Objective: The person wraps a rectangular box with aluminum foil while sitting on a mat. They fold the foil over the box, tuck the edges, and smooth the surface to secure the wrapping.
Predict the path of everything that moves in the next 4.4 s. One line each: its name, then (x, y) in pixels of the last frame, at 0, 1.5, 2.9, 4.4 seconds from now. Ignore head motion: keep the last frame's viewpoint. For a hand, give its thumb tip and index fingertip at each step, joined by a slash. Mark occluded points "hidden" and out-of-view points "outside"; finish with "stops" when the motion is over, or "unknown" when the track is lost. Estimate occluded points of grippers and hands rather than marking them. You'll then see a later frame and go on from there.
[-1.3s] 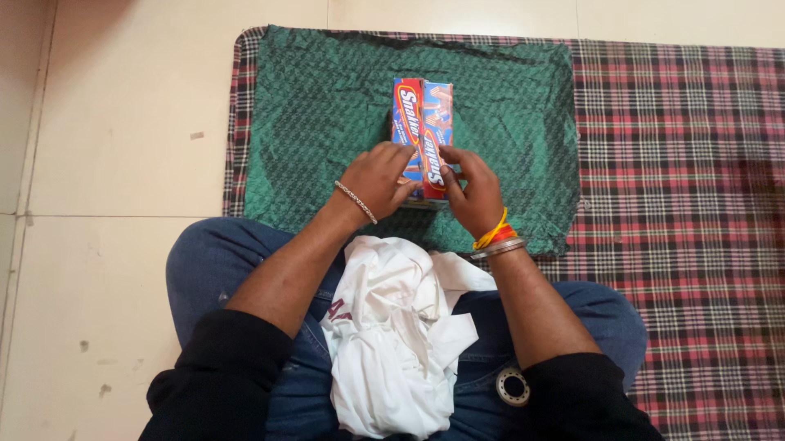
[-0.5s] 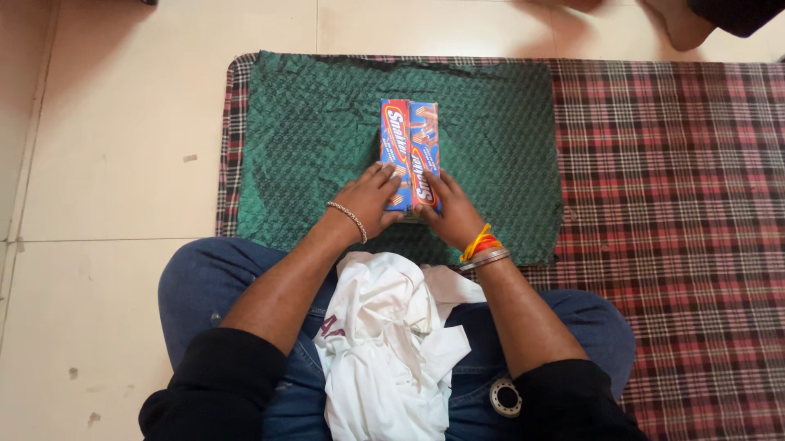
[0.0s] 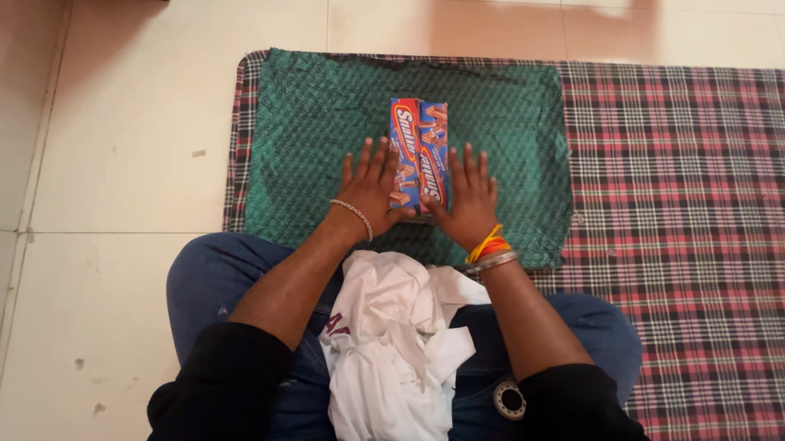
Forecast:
green and silver foil sheet: (365, 123) (364, 151) (396, 139) (408, 134)
left hand: (411, 215)/(391, 147) (401, 212)/(405, 168) (380, 161)/(382, 170) (397, 113)/(377, 70)
right hand: (423, 201)/(456, 153) (531, 153)/(549, 145) (409, 191)/(416, 153) (399, 209)/(399, 172)

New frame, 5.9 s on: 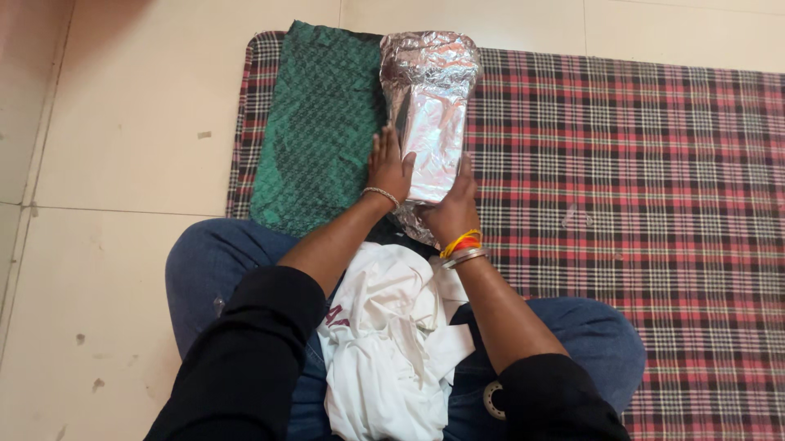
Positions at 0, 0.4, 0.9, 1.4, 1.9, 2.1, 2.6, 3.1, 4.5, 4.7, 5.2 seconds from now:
green and silver foil sheet: (417, 129) (417, 124) (420, 129) (422, 127) (410, 112) (411, 113) (430, 128) (426, 122) (405, 129) (412, 130) (424, 131)
left hand: (414, 155)/(394, 125) (416, 157)/(405, 131) (409, 153)/(403, 144) (415, 153)/(412, 153) (486, 174)/(499, 132) (487, 154)/(492, 119) (438, 103)/(419, 61) (409, 137)/(407, 122) (313, 115)/(307, 115) (353, 120)/(356, 114) (393, 139)/(397, 137)
right hand: (419, 210)/(470, 156) (420, 207)/(434, 153) (415, 218)/(414, 160) (405, 222)/(408, 164) (404, 219)/(404, 184) (405, 223)/(411, 168) (402, 224)/(404, 163) (401, 224)/(405, 163) (398, 227)/(399, 173) (397, 227)/(399, 175) (409, 200)/(418, 185)

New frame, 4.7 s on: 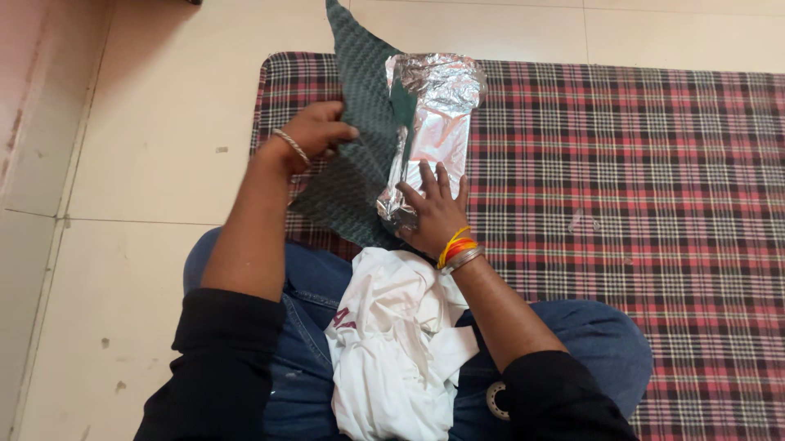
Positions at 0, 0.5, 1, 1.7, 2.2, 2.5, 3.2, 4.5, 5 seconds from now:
left hand: (353, 133)/(356, 128) (391, 150)/(395, 148) (402, 180)/(399, 178) (320, 134)/(313, 111) (343, 129)/(346, 97) (342, 98)/(340, 95) (349, 152)/(344, 145) (434, 191)/(426, 129) (448, 188)/(432, 136)
right hand: (399, 236)/(399, 185) (410, 209)/(419, 194) (438, 204)/(430, 180) (444, 205)/(437, 163) (450, 209)/(433, 174) (453, 209)/(431, 179) (455, 206)/(431, 179) (434, 203)/(437, 173) (525, 167)/(494, 150)

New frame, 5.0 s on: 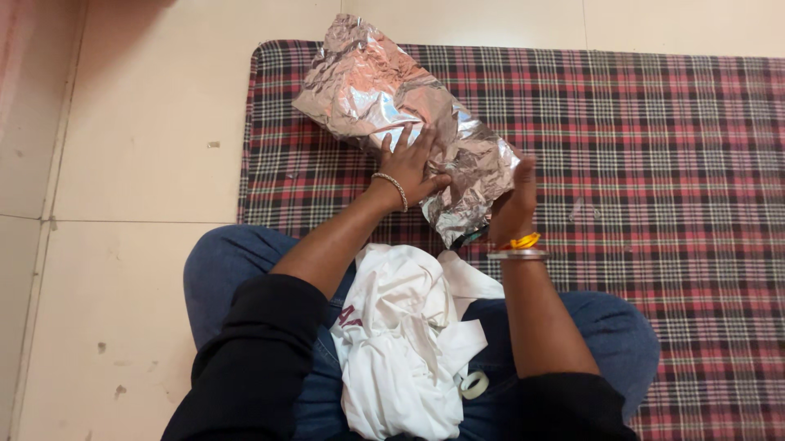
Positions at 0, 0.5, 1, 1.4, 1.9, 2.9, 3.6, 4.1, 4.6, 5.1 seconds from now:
green and silver foil sheet: (411, 123) (422, 127) (423, 123) (419, 123) (415, 144) (409, 144) (408, 154) (415, 174) stops
left hand: (449, 182)/(431, 128) (442, 178)/(430, 130) (443, 178)/(443, 138) (438, 175)/(437, 139) (405, 157)/(401, 121) (447, 180)/(456, 150) (448, 204)/(448, 149) (422, 171)/(410, 138) (416, 155)/(394, 133) (387, 128)/(383, 135)
right hand: (530, 161)/(497, 143) (509, 176)/(533, 168) (475, 168)/(488, 137) (430, 209)/(477, 147) (448, 223)/(476, 155) (456, 226)/(478, 157) (444, 213)/(474, 177) (459, 178)/(477, 176) (463, 174)/(476, 187) (465, 173)/(476, 190)

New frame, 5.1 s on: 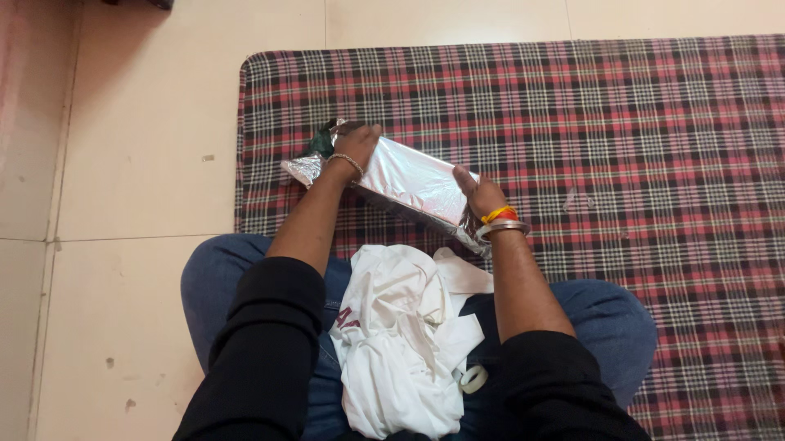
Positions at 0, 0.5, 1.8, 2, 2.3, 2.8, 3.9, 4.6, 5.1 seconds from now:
green and silver foil sheet: (408, 179) (409, 179) (424, 151) (422, 155) stops
left hand: (377, 129)/(374, 137) (364, 126)/(367, 134) (386, 137)/(373, 111) (383, 144)/(376, 122) (381, 141)/(375, 132) (382, 134)/(377, 132) (376, 128)/(365, 142) (338, 110)/(340, 108) (475, 220)/(474, 166)
right hand: (456, 168)/(470, 185) (462, 164)/(465, 186) (473, 175)/(490, 132) (478, 172)/(489, 136) (480, 154)/(483, 152) (486, 154)/(489, 156) (488, 150)/(489, 136) stops

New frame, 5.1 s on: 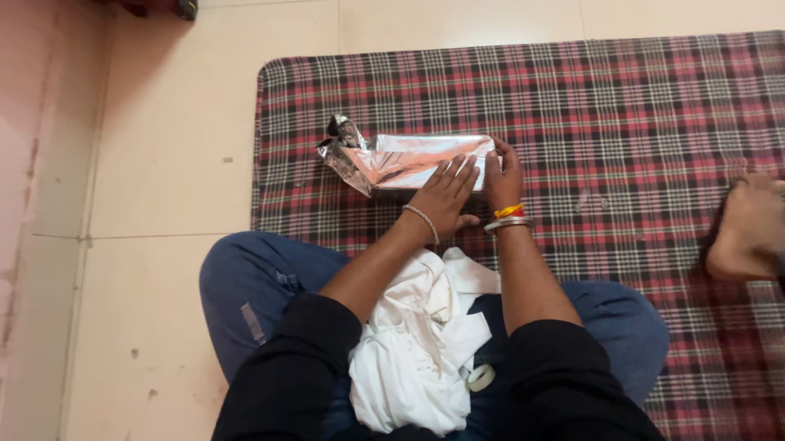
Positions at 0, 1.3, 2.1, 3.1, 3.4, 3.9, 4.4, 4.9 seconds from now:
left hand: (478, 220)/(476, 167) (402, 200)/(387, 127) (401, 201)/(387, 127) (388, 148)/(375, 125) (379, 143)/(376, 127) (380, 147)/(378, 130) (381, 148)/(367, 129) (434, 195)/(431, 148)
right hand: (489, 153)/(490, 140) (493, 151)/(487, 137) (495, 161)/(499, 151) (462, 158)/(479, 130) (465, 156)/(478, 128) (477, 154)/(477, 131) stops

